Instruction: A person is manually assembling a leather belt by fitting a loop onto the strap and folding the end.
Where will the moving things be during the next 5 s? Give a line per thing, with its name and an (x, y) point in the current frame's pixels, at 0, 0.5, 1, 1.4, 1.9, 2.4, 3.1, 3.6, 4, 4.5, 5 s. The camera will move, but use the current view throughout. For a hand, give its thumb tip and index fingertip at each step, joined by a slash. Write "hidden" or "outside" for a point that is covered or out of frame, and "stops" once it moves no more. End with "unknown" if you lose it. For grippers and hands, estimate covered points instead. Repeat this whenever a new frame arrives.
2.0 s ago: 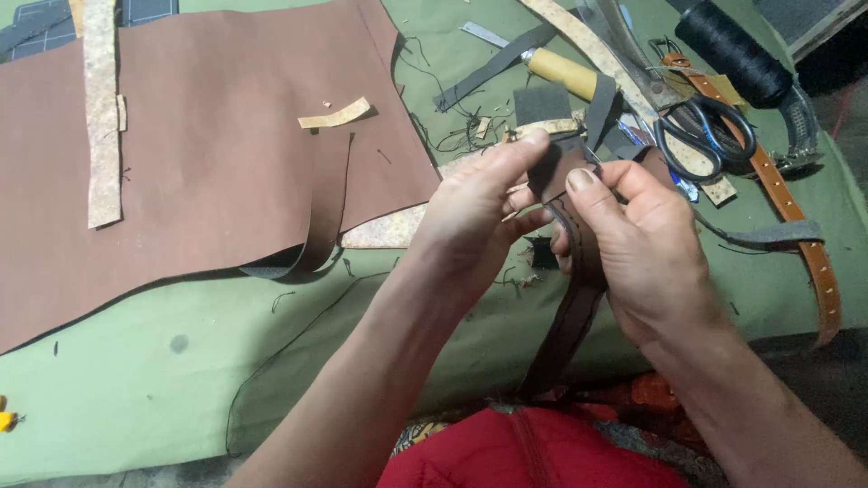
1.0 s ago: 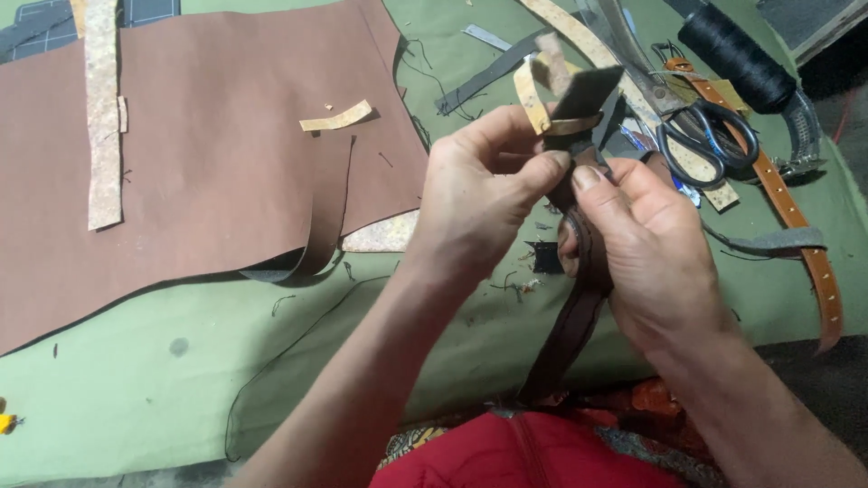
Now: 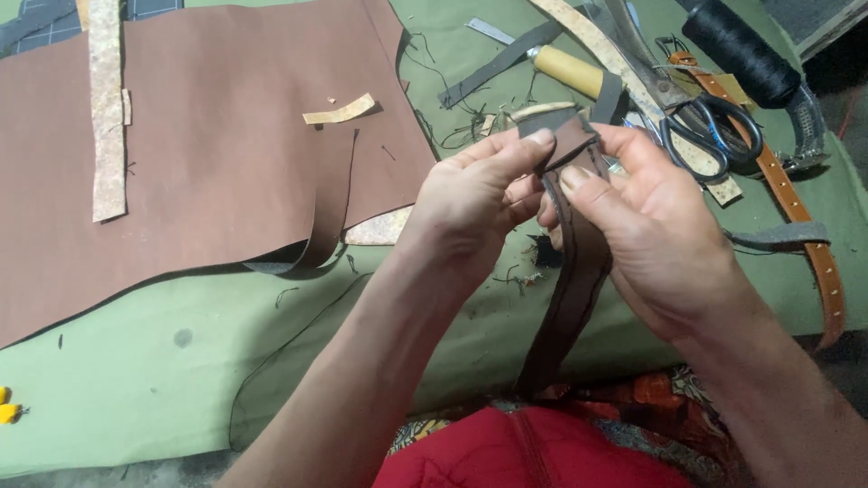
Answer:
dark brown stitched leather strap: (583, 271) (598, 276) (612, 270) (595, 268) (594, 269) (594, 270) (589, 268) stops
small brown leather loop: (566, 144) (578, 154) (573, 163) (563, 178) (558, 172) (561, 160) (571, 153) (568, 163) (565, 165) (564, 157) (565, 164)
tan buckle with dark leather tab: (545, 114) (549, 115) (537, 124) (538, 121) (535, 117) (516, 80) (550, 109) (550, 121) (547, 121) (533, 118) (550, 115)
left hand: (554, 137)/(548, 151) (572, 150)/(571, 161) (573, 159)/(579, 159) (572, 169)/(572, 156) (544, 156)/(538, 175) (532, 116)/(543, 101) (552, 162)/(574, 162) (560, 176)/(576, 182) (513, 147)/(508, 160) (538, 148)/(539, 139) (525, 139)/(554, 127)
right hand: (567, 170)/(562, 132) (573, 172)/(571, 155) (597, 167)/(603, 174) (586, 181)/(591, 157) (580, 177)/(586, 173) (590, 165)/(596, 165) (596, 164)/(583, 159) (588, 176)/(571, 161) (588, 178)/(580, 162) (589, 170)/(569, 143) (585, 175)/(571, 165)

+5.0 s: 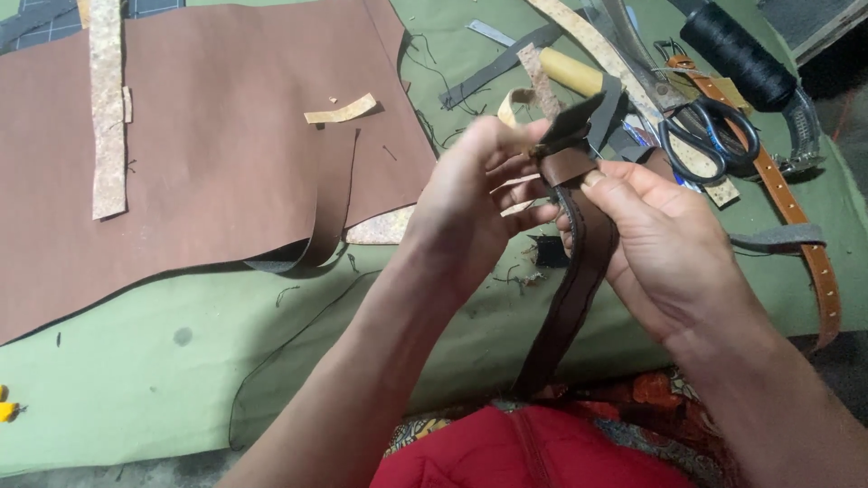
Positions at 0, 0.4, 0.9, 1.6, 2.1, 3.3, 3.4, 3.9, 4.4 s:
small brown leather loop: (567, 165) (571, 175) (573, 176) (570, 171) (568, 178) (568, 186) (569, 177) (576, 166) (581, 164)
tan buckle with dark leather tab: (553, 117) (538, 120) (540, 114) (546, 111) (541, 115) (543, 121) (542, 115) (551, 92) (545, 112)
left hand: (528, 140)/(557, 129) (555, 139)/(558, 141) (556, 153)/(552, 137) (554, 145)/(557, 138) (542, 155)/(546, 149) (555, 141)/(546, 147) (555, 138)/(551, 137) (564, 132)/(545, 121) (572, 169)/(559, 149)
right hand: (587, 177)/(573, 167) (579, 184)/(566, 158) (593, 178)/(572, 160) (586, 166)/(565, 165) (581, 167)/(576, 168) (580, 176)/(570, 161) (580, 175)/(574, 148) (594, 171)/(608, 141) (583, 177)/(591, 139)

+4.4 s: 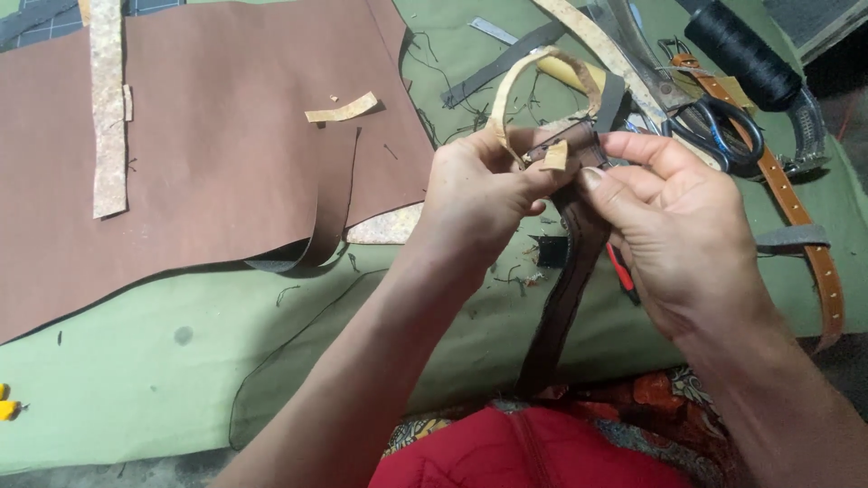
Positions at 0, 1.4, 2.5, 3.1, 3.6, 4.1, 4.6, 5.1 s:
dark brown stitched leather strap: (575, 266) (560, 259) (545, 249) (581, 256) (582, 282) (589, 306) (591, 270) (573, 262)
small brown leather loop: (583, 164) (565, 145) (548, 140) (585, 97) (625, 119) (594, 132) (552, 116) (547, 109)
tan buckle with dark leather tab: (547, 111) (520, 88) (393, 161) stops
left hand: (574, 170)/(561, 149) (537, 122)/(529, 140) (433, 155)/(423, 169) (552, 112)/(563, 104) (615, 89)/(610, 147) (575, 140)/(580, 107) (521, 124)/(534, 113) (550, 127)/(536, 100)
right hand: (585, 178)/(593, 139) (578, 156)/(562, 125) (562, 159)/(567, 132) (567, 166)/(586, 160) (594, 149)/(650, 165) (580, 171)/(640, 160) (597, 148)/(591, 137) (583, 150)/(599, 122)

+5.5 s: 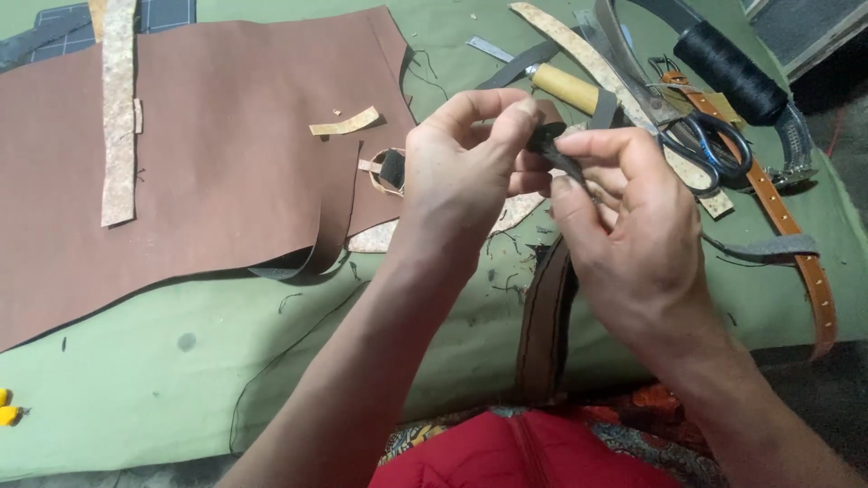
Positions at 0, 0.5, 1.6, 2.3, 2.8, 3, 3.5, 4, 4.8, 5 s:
dark brown stitched leather strap: (553, 274) (603, 272) (586, 270) (605, 270) (599, 273) (602, 275) (592, 274) (584, 272) (577, 272) (575, 275)
small brown leather loop: (544, 114) (539, 117) (548, 160) (567, 157) (565, 163) (565, 151) (552, 166) (553, 157) (553, 156) (549, 164)
left hand: (529, 109)/(537, 106) (517, 111)/(511, 133) (548, 131)/(549, 158) (559, 147)/(575, 162) (565, 156)/(564, 159) (546, 147)/(569, 145) (527, 169)/(552, 144) (532, 163)/(542, 146) (533, 159)/(547, 139) (527, 177)/(540, 148)
right hand: (556, 183)/(561, 140) (580, 152)/(561, 175) (557, 168)/(565, 199) (573, 177)/(586, 203) (566, 178)/(563, 143) (575, 172)/(572, 138) (571, 166)/(561, 146) (573, 166)/(561, 131) (565, 173)/(557, 124) (566, 176)/(557, 132)

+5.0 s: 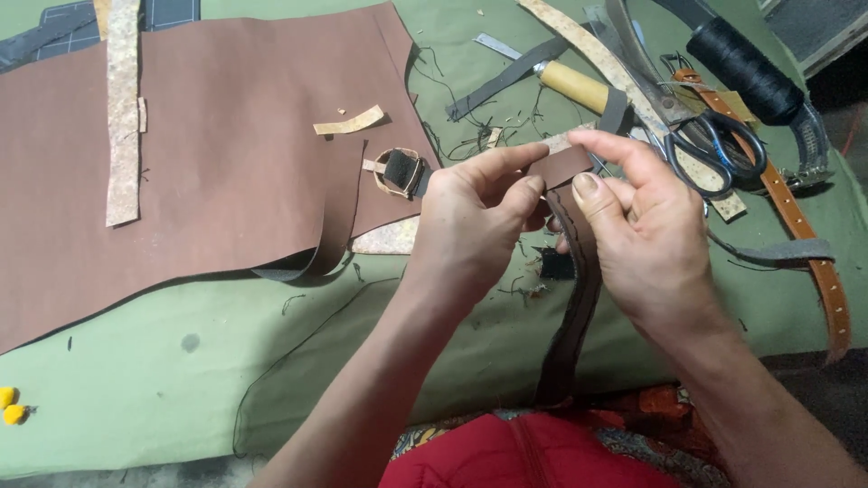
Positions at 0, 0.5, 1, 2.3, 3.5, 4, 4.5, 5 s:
dark brown stitched leather strap: (586, 281) (567, 288) (570, 301) (573, 308) (576, 312) (571, 328) (570, 332) (567, 320)
small brown leather loop: (560, 167) (538, 183) (527, 192) (526, 217) (543, 211) (543, 212) (543, 214) (536, 221)
left hand: (538, 180)/(552, 150) (519, 199)/(526, 170) (505, 191)/(519, 185) (523, 240)/(533, 219) (525, 232)/(516, 186) (530, 227)/(530, 201) (525, 229)/(531, 198) (513, 246)/(507, 206)
right hand: (578, 179)/(570, 134) (559, 196)/(552, 155) (539, 220)/(527, 154) (538, 234)/(524, 196) (551, 230)/(531, 218) (557, 228)/(554, 230) (559, 232)/(584, 252) (544, 235)/(521, 215)

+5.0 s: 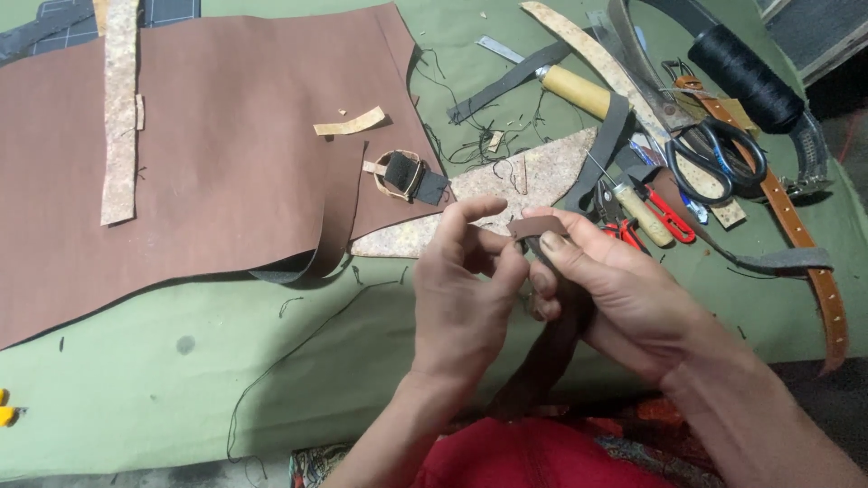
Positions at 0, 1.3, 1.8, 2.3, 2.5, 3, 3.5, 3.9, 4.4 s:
dark brown stitched leather strap: (566, 325) (584, 323) (576, 336) (574, 342) (573, 338) (559, 327) (561, 330) (577, 330) (577, 332)
small brown leather loop: (536, 226) (534, 244) (535, 259) (529, 265) (535, 260) (520, 253) (519, 259) (517, 268) (512, 266)
left hand: (513, 251)/(506, 211) (525, 272)/(524, 248) (523, 265)/(524, 266) (520, 275)/(523, 270) (528, 267)/(530, 256) (502, 255)/(515, 252) (505, 242)/(501, 267) (508, 255)/(510, 258) (503, 250)/(499, 255)
right hand: (543, 240)/(520, 219) (541, 254)/(518, 237) (526, 270)/(511, 261) (520, 274)/(516, 265) (531, 267)/(524, 255) (529, 267)/(511, 244) (530, 266)/(514, 246) (531, 268)/(516, 259) (531, 272)/(513, 252)

